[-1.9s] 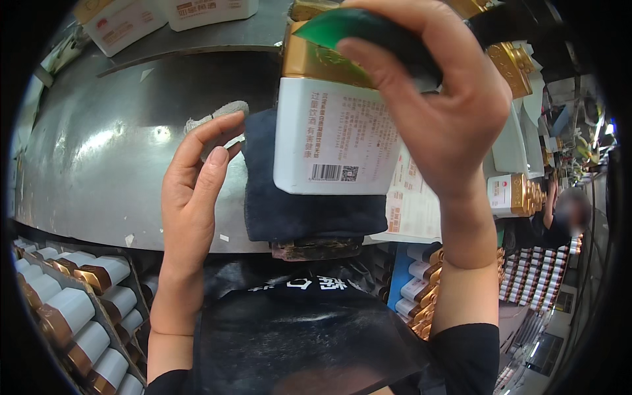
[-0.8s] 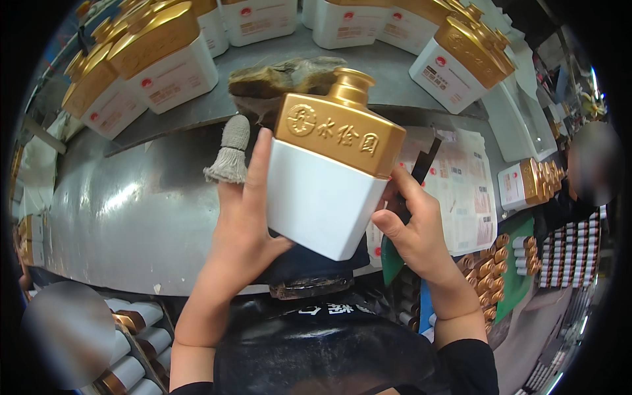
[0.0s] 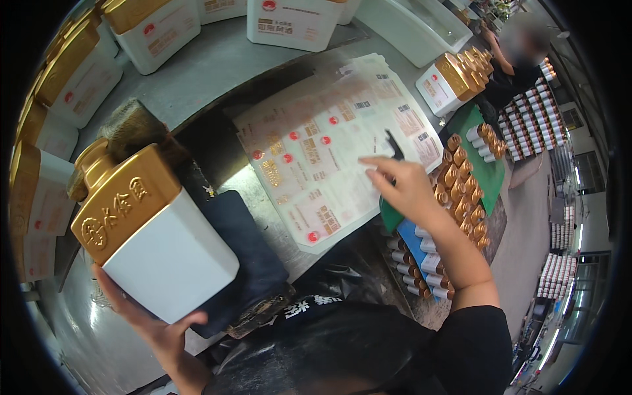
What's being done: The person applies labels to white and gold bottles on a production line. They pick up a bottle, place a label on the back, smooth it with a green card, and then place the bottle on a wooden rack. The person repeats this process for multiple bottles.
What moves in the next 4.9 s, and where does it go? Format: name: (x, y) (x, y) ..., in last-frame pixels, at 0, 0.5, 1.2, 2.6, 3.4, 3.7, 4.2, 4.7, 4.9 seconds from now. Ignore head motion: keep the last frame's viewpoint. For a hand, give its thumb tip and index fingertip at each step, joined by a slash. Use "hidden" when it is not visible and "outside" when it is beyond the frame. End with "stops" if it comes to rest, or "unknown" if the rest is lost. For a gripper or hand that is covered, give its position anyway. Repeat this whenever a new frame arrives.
white and gold bottle: (153, 235) (140, 238) (140, 238) (167, 213) (167, 222) (166, 222) (162, 225) stops
green smoothing card: (392, 210) (404, 179) (391, 190) (274, 321) (277, 269) (284, 271) (275, 273) stops
dark metal gauge tool: (395, 148) (404, 122) (379, 134) (248, 371) (230, 142) (230, 143) (230, 144) (232, 149) (231, 149)
clear label with red logo: (353, 144) (353, 144) (357, 138) (166, 286) (179, 258) (185, 258) (179, 260) (180, 254) (182, 251)
left hand: (197, 309)/(93, 266) (106, 316)/(81, 286) (119, 318)/(96, 295) (205, 265)/(95, 250) (161, 285)/(95, 227) (172, 280)/(97, 226) (167, 286)/(99, 226) (162, 279)/(97, 228) (166, 271)/(98, 225)
right hand: (370, 174)/(362, 161) (394, 145)/(385, 130) (375, 159)/(360, 142) (258, 314)/(193, 293) (214, 251)/(201, 157) (220, 256)/(200, 160) (215, 255)/(199, 160) (212, 253)/(198, 160) (211, 251)/(196, 159)

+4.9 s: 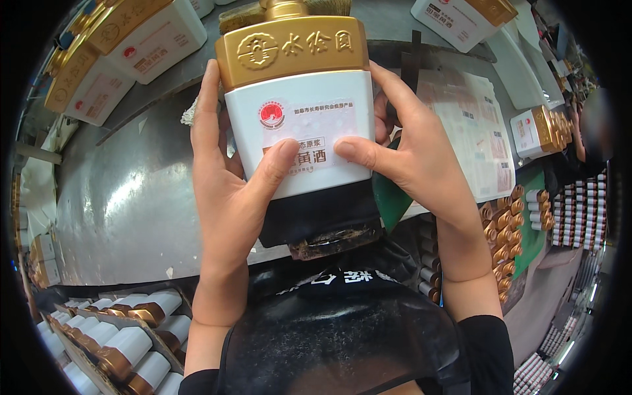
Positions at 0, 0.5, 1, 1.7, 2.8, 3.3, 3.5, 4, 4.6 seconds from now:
green smoothing card: (391, 199) (361, 314) (346, 305) (349, 304) (350, 308) (351, 308) (352, 308) (435, 228) (400, 180)
dark metal gauge tool: (408, 75) (361, 206) (358, 196) (357, 195) (356, 196) (356, 196) (356, 196) (454, 93) (399, 45)
left hand: (294, 142)/(224, 71) (257, 149)/(202, 73) (281, 145)/(307, 111) (268, 145)/(316, 110) (277, 148)/(330, 126) (273, 141)/(333, 128) (271, 149)/(333, 130) (220, 127)/(205, 63) (266, 115)/(211, 51)
right hand: (342, 150)/(359, 71) (340, 255)/(321, 233) (332, 232)/(309, 213) (323, 248)/(313, 219) (322, 248)/(310, 222) (322, 249)/(310, 221) (322, 250)/(310, 223) (393, 156)/(392, 145) (345, 113)/(380, 107)

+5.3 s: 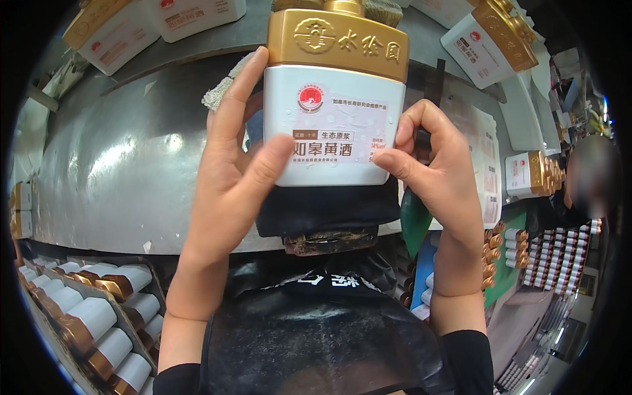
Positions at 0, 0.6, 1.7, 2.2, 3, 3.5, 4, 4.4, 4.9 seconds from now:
green smoothing card: (415, 217) (408, 214) (337, 306) (337, 305) (343, 307) (411, 208) (479, 117) (340, 52) (339, 182)
dark metal gauge tool: (433, 93) (433, 92) (362, 200) (362, 200) (362, 201) (428, 104) (514, 82) (496, 22) (438, 203)
left hand: (303, 143)/(261, 59) (307, 143)/(264, 60) (309, 135)/(360, 111) (310, 135)/(363, 109) (315, 140)/(367, 101) (315, 108)/(272, 27) (317, 159)/(267, 56) (309, 157)/(266, 59) (237, 134)/(245, 80)
right hand: (369, 155)/(404, 149) (367, 154)/(401, 147) (322, 246)/(317, 215) (320, 248)/(314, 216) (326, 246)/(308, 224) (376, 135)/(400, 141) (493, 92)/(478, 76) (366, 91)/(354, 45) (370, 187)/(347, 181)

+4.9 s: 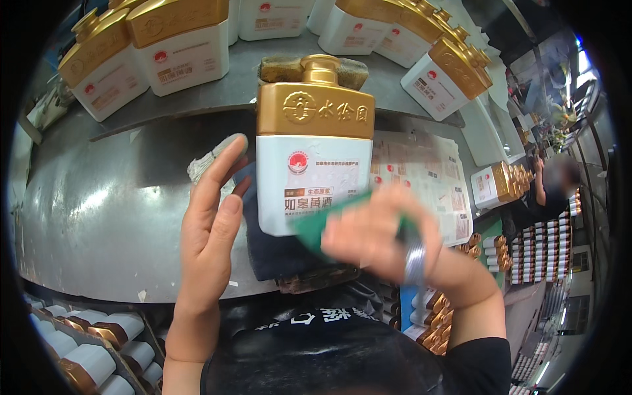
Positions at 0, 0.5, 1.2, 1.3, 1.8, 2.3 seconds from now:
green smoothing card: (326, 227) (387, 173) (349, 141) (315, 137) (291, 167) (359, 295)
dark metal gauge tool: (407, 232) (502, 179) (461, 93) (407, 72) (383, 161) (399, 242)
left hand: (237, 193)/(239, 142) (236, 195)/(237, 151) (225, 201)/(228, 158) (222, 200)/(226, 157) (200, 206)/(203, 162) (275, 245)/(214, 151)
right hand: (351, 227)/(334, 226) (388, 198)/(387, 188) (347, 147)/(351, 121) (333, 142)/(335, 118) (315, 173)/(298, 163) (367, 291)/(363, 275)

